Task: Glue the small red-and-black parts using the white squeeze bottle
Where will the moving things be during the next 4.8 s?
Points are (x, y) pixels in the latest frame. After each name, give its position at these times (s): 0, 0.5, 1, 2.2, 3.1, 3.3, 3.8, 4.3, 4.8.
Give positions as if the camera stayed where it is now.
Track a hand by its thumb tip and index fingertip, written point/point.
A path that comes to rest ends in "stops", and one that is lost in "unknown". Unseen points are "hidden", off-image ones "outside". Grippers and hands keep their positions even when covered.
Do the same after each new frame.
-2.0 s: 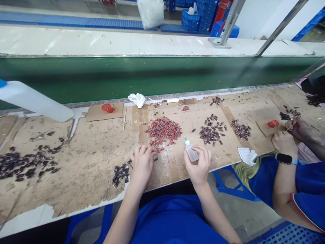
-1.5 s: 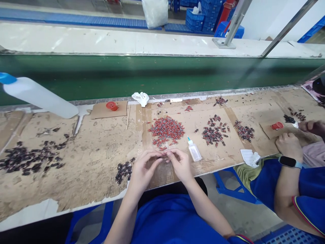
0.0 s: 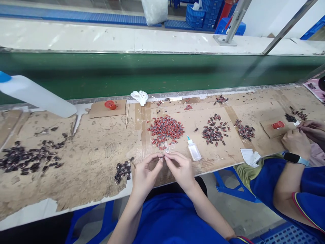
small white squeeze bottle with teal tip: (194, 150) (194, 150) (195, 147) (178, 152) (178, 152) (179, 152) (193, 148) stops
small red-and-black part: (164, 156) (198, 140) hidden hidden hidden hidden hidden hidden hidden
small black part: hidden hidden (151, 158) (161, 155) stops
left hand: (162, 159)/(163, 157) (152, 157)/(151, 152) (148, 156)/(149, 159) (158, 158)/(159, 155) (159, 158)/(159, 156) (158, 158)/(159, 156) (162, 150)/(163, 149) (160, 152)/(163, 153) (162, 152)/(163, 150)
right hand: (166, 158)/(160, 156) (200, 143)/(197, 140) (190, 150)/(193, 145) (175, 151)/(176, 154) (176, 151)/(177, 155) (178, 150)/(178, 154) (190, 150)/(194, 145) (170, 153)/(167, 150) (164, 149)/(163, 151)

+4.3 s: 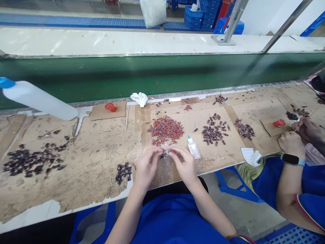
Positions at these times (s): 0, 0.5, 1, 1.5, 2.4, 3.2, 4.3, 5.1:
small white squeeze bottle with teal tip: (193, 148) (193, 148) (193, 148) (193, 148) (193, 148) (193, 148) (207, 143) (179, 152)
small black part: hidden hidden hidden hidden hidden hidden (131, 154) (160, 158)
left hand: (160, 152)/(162, 153) (162, 152)/(162, 151) (156, 153)/(157, 151) (158, 157)/(162, 155) (161, 161)/(162, 159) (164, 160)/(157, 157) (128, 154)/(132, 157) (157, 161)/(159, 158)
right hand: (170, 153)/(167, 151) (164, 150)/(163, 151) (170, 146)/(169, 148) (169, 154)/(164, 154) (165, 158)/(161, 158) (168, 160)/(163, 161) (203, 144)/(209, 138) (173, 152)/(176, 155)

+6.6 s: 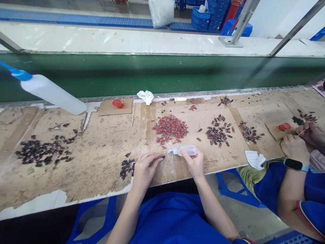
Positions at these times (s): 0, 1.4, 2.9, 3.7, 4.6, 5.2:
small white squeeze bottle with teal tip: (185, 150) (198, 149) (198, 149) (198, 148) (184, 150) (179, 153)
small black part: hidden hidden hidden hidden (152, 155) (162, 157)
left hand: (162, 158)/(163, 156) (161, 155)/(162, 155) (166, 158)/(165, 157) (128, 151)/(133, 150) (148, 155)/(151, 155) (160, 158)/(161, 156)
right hand: (182, 150)/(183, 151) (168, 153)/(168, 153) (169, 158)/(167, 158) (196, 146)/(201, 142) (182, 150)/(182, 154) (176, 152)/(175, 155)

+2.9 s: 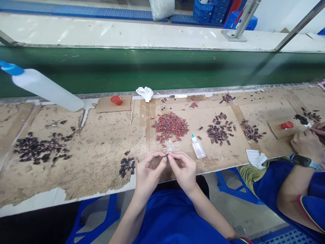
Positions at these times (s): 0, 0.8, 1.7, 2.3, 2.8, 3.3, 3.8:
small white squeeze bottle with teal tip: (198, 148) (198, 147) (184, 149) (179, 152) (178, 150) (178, 151) (197, 150)
small black part: hidden hidden (151, 154) (162, 156) stops
left hand: (165, 157)/(164, 156) (127, 149)/(132, 148) (147, 153)/(150, 154) (159, 157)/(161, 154) stops
right hand: (169, 157)/(166, 157) (197, 145)/(201, 141) (183, 148)/(182, 153) (175, 151)/(175, 154) (175, 150)/(176, 155) (175, 151)/(175, 155) (191, 151)/(195, 149)

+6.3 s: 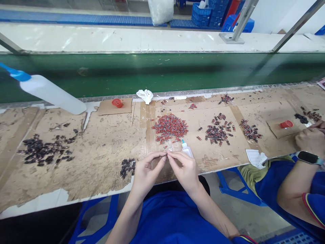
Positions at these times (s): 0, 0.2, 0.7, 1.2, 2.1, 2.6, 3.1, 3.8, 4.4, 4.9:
small white squeeze bottle with teal tip: (187, 151) (187, 151) (187, 151) (192, 149) (180, 152) (180, 152) (180, 153) (196, 152) stops
small red-and-black part: (168, 154) (167, 155) (199, 138) stops
left hand: (165, 158)/(166, 156) (167, 159)/(167, 157) (132, 157)/(132, 157) (158, 155)/(157, 157) (160, 158)/(162, 151) (160, 158)/(161, 152) (160, 158)/(161, 153) (164, 145)/(166, 145) (165, 153)/(167, 152) (161, 155)/(164, 155)
right hand: (170, 156)/(162, 154) (170, 158)/(162, 156) (200, 143)/(200, 140) (188, 150)/(189, 146) (177, 149)/(180, 157) (176, 148)/(179, 157) (177, 149)/(179, 157) (193, 152)/(196, 148) (167, 151)/(168, 151) (169, 154)/(166, 151)

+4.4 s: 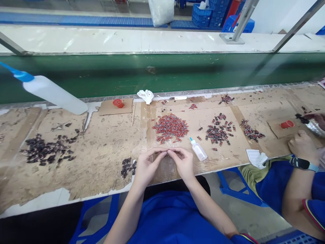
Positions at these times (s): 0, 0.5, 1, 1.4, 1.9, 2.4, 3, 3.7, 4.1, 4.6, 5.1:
small white squeeze bottle with teal tip: (199, 150) (199, 150) (199, 150) (199, 150) (199, 150) (198, 146) (182, 148) (179, 147) (179, 148) (178, 147) (199, 148)
small red-and-black part: (167, 150) (168, 152) (168, 154) (169, 154) (210, 139) hidden hidden hidden hidden hidden hidden
small black part: hidden hidden hidden hidden hidden (155, 153) (164, 152) stops
left hand: (166, 152)/(167, 152) (162, 155)/(164, 155) (166, 157)/(168, 157) (167, 157)/(167, 156) (140, 159)/(138, 159) (151, 152)/(152, 155) (160, 154)/(162, 152) (161, 154)/(161, 153) (161, 154)/(161, 153) (161, 153)/(161, 153) (161, 151)/(161, 150)
right hand: (168, 151)/(168, 151) (169, 154)/(167, 151) (168, 156)/(166, 155) (169, 157)/(167, 156) (208, 140)/(208, 138) (194, 149)/(197, 144) (178, 146)/(178, 148) (177, 145)/(176, 147) (175, 146)/(174, 148) (175, 146)/(174, 147) (193, 149)/(196, 145)

